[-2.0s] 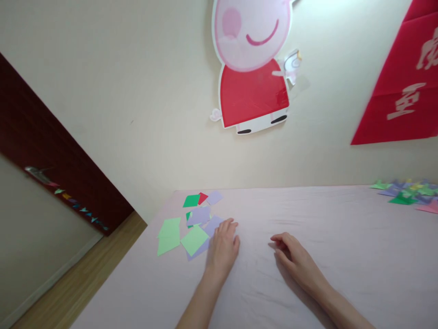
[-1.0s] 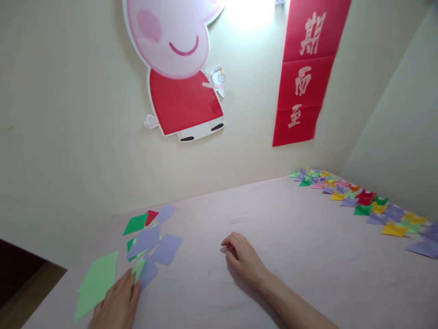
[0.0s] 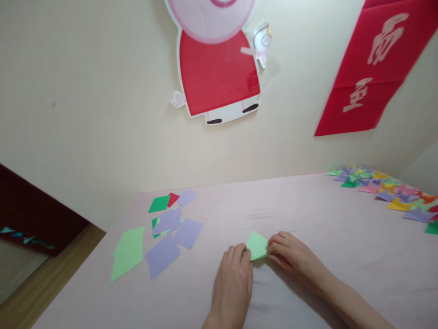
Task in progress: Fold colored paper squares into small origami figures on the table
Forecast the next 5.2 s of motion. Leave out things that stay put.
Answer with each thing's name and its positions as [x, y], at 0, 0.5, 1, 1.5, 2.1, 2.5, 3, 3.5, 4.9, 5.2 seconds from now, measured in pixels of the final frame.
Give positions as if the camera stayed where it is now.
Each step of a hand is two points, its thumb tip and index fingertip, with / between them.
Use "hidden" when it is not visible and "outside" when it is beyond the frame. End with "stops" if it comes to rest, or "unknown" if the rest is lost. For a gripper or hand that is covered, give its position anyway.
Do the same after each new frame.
light green paper square: [257, 247] [253, 243] [254, 243] [254, 243] [255, 242] [256, 242] [257, 243] [258, 243] [261, 258] [257, 251]
left hand: [246, 264]/[253, 254] [244, 267]/[254, 248] [244, 267]/[254, 249] [246, 273]/[257, 249] [249, 272]/[257, 249] [251, 268]/[256, 248] [248, 268]/[251, 254] [242, 269]/[243, 256] [267, 303]/[254, 261] [258, 291]/[252, 253]
right hand: [271, 251]/[270, 259] [264, 238]/[265, 243] [263, 237]/[262, 240] [262, 236]/[261, 239] [263, 236]/[262, 239] [261, 244]/[259, 240] [266, 245]/[261, 238] [289, 243]/[275, 233] [272, 262]/[267, 268] [267, 248]/[260, 244]

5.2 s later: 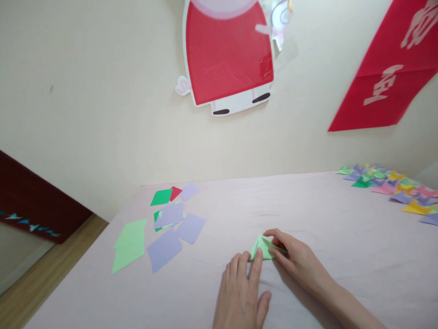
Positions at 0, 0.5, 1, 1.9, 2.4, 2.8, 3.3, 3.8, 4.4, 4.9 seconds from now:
light green paper square: [262, 249] [261, 248] [261, 248] [263, 247] [265, 249] [266, 249] [268, 268] [260, 268] stops
left hand: [262, 290]/[257, 252] [262, 277]/[262, 252] [261, 277]/[257, 253] [283, 285]/[267, 257] [259, 283]/[245, 261] [252, 263]/[254, 237] [254, 268]/[267, 275] [240, 292]/[251, 276] outside/[266, 277] outside/[267, 276]
right hand: [272, 247]/[265, 242] [274, 245]/[264, 247] [274, 246]/[265, 247] [272, 252]/[266, 245] [298, 253]/[281, 239] [283, 256]/[275, 246] [289, 270]/[278, 276] [270, 257]/[271, 264] [270, 258]/[264, 260] [268, 256]/[264, 261]

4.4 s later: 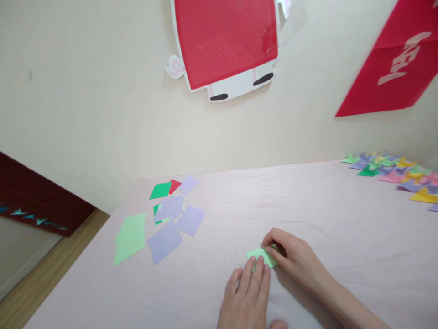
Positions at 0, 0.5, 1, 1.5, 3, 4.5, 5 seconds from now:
left hand: [288, 323]/[268, 268] [290, 321]/[269, 267] [289, 318]/[267, 269] [276, 311]/[257, 272] [260, 292]/[252, 247] [273, 286]/[270, 253] [289, 312]/[271, 261]
right hand: [272, 249]/[266, 251] [270, 248]/[266, 252] [271, 262]/[262, 252] [277, 257]/[264, 233] [276, 263]/[265, 267] [276, 250]/[273, 251] [277, 247]/[273, 251]

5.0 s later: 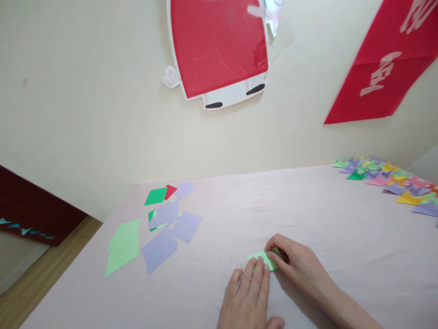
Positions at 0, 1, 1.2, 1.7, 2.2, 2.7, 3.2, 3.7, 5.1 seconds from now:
light green paper square: [264, 261] [262, 260] [262, 261] [264, 259] [265, 259] [265, 260] [265, 261] [258, 264] [243, 225]
left hand: [284, 319]/[267, 267] [286, 320]/[268, 266] [285, 319]/[268, 267] [285, 316]/[269, 268] [287, 317]/[268, 269] [289, 316]/[269, 270] [280, 315]/[260, 276] [263, 314]/[253, 281] [236, 228]/[231, 212]
right hand: [272, 252]/[268, 256] [269, 249]/[266, 254] [269, 248]/[266, 254] [268, 256]/[265, 256] [272, 263]/[264, 254] [273, 264]/[264, 252] [286, 263]/[269, 241] [276, 260]/[265, 252] [257, 225]/[251, 218]

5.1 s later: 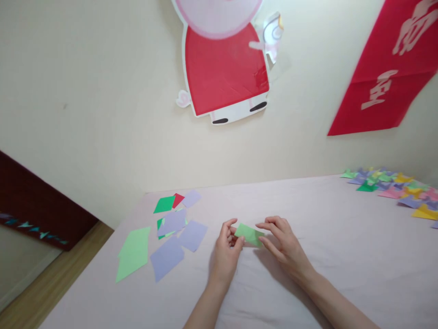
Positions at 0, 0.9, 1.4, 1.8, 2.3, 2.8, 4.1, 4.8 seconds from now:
left hand: [243, 238]/[237, 222] [249, 250]/[243, 222] [247, 237]/[238, 219] [245, 235]/[240, 221] [256, 246]/[242, 218] [252, 241]/[250, 237] [246, 234]/[247, 238] [247, 235]/[247, 240]
right hand: [263, 236]/[257, 229] [259, 239]/[256, 226] [260, 238]/[254, 234] [260, 239]/[254, 241] [261, 239]/[257, 241] [259, 239]/[255, 242] [256, 242]/[255, 246] [261, 236]/[261, 243]

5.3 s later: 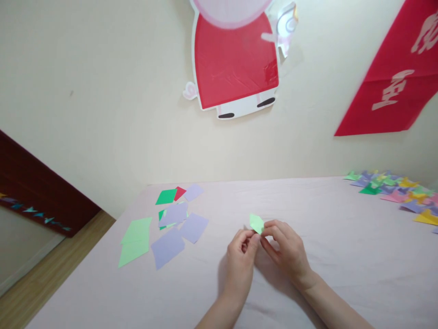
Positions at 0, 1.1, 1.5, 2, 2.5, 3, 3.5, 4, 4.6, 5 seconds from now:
light green paper square: [256, 224] [255, 240] [254, 242] [254, 234] [257, 236] [258, 240] [258, 252] [257, 250] [254, 252] [253, 253]
left hand: [256, 233]/[257, 245] [252, 235]/[253, 243] [252, 233]/[253, 242] [259, 240]/[258, 239] [260, 241]/[256, 248] [257, 244]/[255, 258] [252, 270]/[262, 259] [250, 274]/[259, 268] [249, 280]/[258, 269] [248, 276]/[256, 272]
right hand: [262, 234]/[262, 239] [257, 235]/[259, 240] [255, 236]/[254, 235] [259, 230]/[261, 233] [259, 230]/[261, 235] [258, 232]/[261, 240] [257, 238]/[256, 239] [268, 262]/[259, 238] [260, 251]/[261, 258] [258, 249]/[259, 252]

